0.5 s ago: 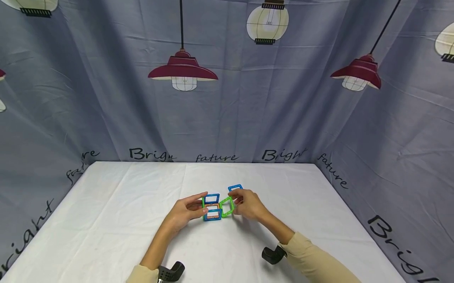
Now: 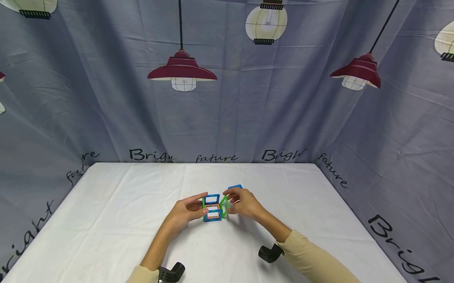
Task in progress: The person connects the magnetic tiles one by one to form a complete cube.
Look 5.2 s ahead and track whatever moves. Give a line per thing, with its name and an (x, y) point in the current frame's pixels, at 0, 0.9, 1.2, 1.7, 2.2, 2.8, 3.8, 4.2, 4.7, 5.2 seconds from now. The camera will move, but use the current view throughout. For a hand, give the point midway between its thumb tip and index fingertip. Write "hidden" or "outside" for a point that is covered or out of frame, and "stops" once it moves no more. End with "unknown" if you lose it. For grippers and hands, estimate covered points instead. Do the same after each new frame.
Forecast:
right hand: (232, 204) (227, 204) (226, 203) (226, 203) (226, 203) (226, 203) (246, 187) (247, 191) stops

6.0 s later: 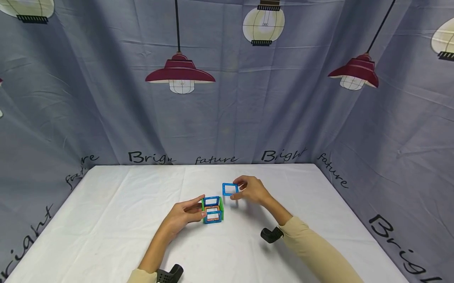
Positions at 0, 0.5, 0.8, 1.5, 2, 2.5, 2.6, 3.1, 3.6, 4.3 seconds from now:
green square magnetic tile: (221, 208) (221, 208) (221, 208) (221, 208) (221, 208) (221, 208) (221, 208) (223, 208) (224, 208) (229, 203)
blue square magnetic tile: (231, 189) (219, 197) (215, 201) (213, 203) (212, 203) (213, 204) (213, 204) (213, 203) (214, 204) (220, 197)
multicolored magnetic tile box: (211, 210) (212, 210) (212, 210) (212, 210) (212, 210) (212, 211) (212, 211) (212, 210) (213, 209) (220, 203)
left hand: (210, 204) (211, 204) (211, 205) (211, 204) (211, 205) (211, 205) (211, 206) (211, 205) (213, 204) (218, 199)
right hand: (237, 191) (226, 199) (222, 202) (220, 205) (219, 205) (219, 205) (220, 205) (222, 205) (226, 206) (230, 201)

